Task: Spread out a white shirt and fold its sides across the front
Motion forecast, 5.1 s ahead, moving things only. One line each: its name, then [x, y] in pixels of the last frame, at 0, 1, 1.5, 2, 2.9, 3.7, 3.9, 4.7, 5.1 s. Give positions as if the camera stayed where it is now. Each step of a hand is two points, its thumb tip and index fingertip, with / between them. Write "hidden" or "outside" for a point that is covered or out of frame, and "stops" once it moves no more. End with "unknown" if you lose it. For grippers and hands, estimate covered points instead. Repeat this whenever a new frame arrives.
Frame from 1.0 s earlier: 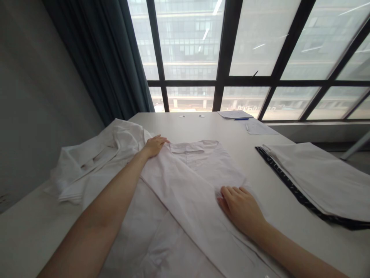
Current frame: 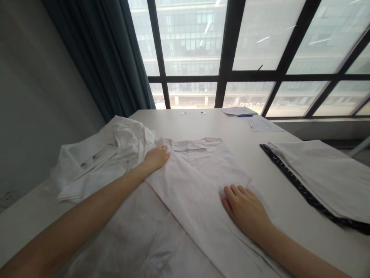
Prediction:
white long-sleeved shirt: [187, 201] [189, 202] [190, 206] [189, 212] [189, 218] [192, 218] [191, 221] [189, 223] [189, 223]
left hand: [168, 150]/[166, 148] [171, 150]/[165, 143] [171, 152]/[169, 147] [172, 167]/[168, 155] [189, 183]/[189, 167] [158, 187]/[160, 173] [161, 220]/[168, 200] [162, 232]/[172, 218] [162, 232]/[171, 219]
right hand: [225, 197]/[227, 199] [218, 210]/[208, 200] [214, 210]/[206, 190] [216, 214]/[208, 191] [208, 260]/[191, 231] [210, 266]/[193, 234] [210, 266]/[193, 234] [232, 201]/[223, 196] [230, 202]/[223, 196]

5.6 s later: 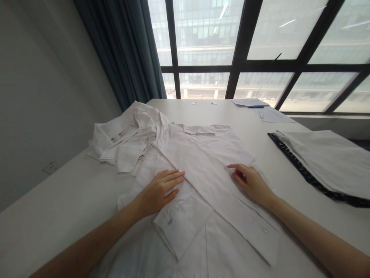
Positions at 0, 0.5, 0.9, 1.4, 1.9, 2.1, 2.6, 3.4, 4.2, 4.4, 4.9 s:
left hand: [176, 189]/[186, 180] [175, 190]/[190, 183] [175, 190]/[190, 184] [175, 189]/[185, 183] [174, 186]/[172, 191] [172, 182]/[170, 187] [169, 183]/[165, 185] [178, 190]/[187, 185] [171, 183]/[171, 183] [172, 184]/[170, 187] [172, 183]/[170, 187]
right hand: [233, 173]/[227, 169] [234, 173]/[228, 168] [236, 172]/[230, 167] [234, 172]/[230, 168] [235, 172]/[230, 168] [236, 172]/[230, 168] [236, 172]/[231, 168] [236, 172]/[230, 165] [223, 152]/[216, 152] [214, 147]/[210, 148] [212, 145]/[211, 148]

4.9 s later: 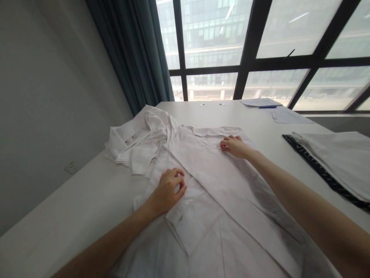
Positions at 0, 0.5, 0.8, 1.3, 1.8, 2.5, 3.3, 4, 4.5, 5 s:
left hand: [184, 186]/[182, 190] [182, 183]/[186, 179] [172, 167]/[176, 160] [161, 145]/[165, 143] [170, 144]/[174, 144] [183, 153]/[183, 146] [165, 145]/[167, 144] [161, 151]/[167, 143] stops
right hand: [222, 148]/[222, 150] [218, 162]/[212, 160] [216, 206]/[213, 203] [229, 201]/[222, 204] [241, 189]/[234, 185] [246, 187]/[240, 173] [253, 180]/[247, 176] [252, 184]/[245, 178] stops

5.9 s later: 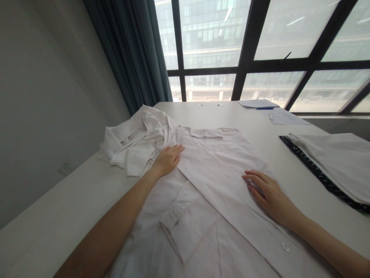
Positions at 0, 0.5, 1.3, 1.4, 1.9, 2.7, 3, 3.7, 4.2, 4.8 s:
left hand: [178, 156]/[186, 148] [181, 156]/[183, 147] [182, 162]/[182, 155] [183, 170]/[182, 167] [176, 200]/[174, 199] [169, 197]/[170, 198] [171, 202]/[187, 187] [180, 204]/[189, 189] [175, 166]/[186, 156] [204, 163]/[206, 153]
right hand: [249, 186]/[242, 179] [249, 186]/[243, 179] [253, 179]/[246, 174] [255, 171]/[249, 169] [243, 136]/[238, 132] [238, 130]/[238, 131] [229, 135]/[224, 133] [234, 178]/[227, 165] [262, 204]/[252, 181] [227, 207]/[215, 194]

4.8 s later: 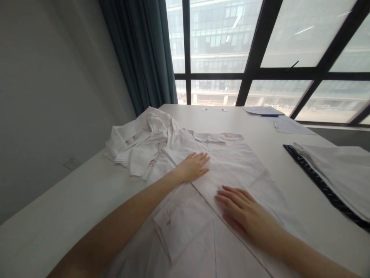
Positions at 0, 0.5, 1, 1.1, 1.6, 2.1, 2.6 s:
left hand: [206, 167]/[208, 158] [198, 152]/[196, 143] [193, 142]/[192, 136] [192, 142]/[193, 135] [191, 143]/[196, 135] [195, 143]/[197, 136] [199, 147]/[200, 139]
right hand: [227, 214]/[215, 200] [223, 224]/[209, 204] stops

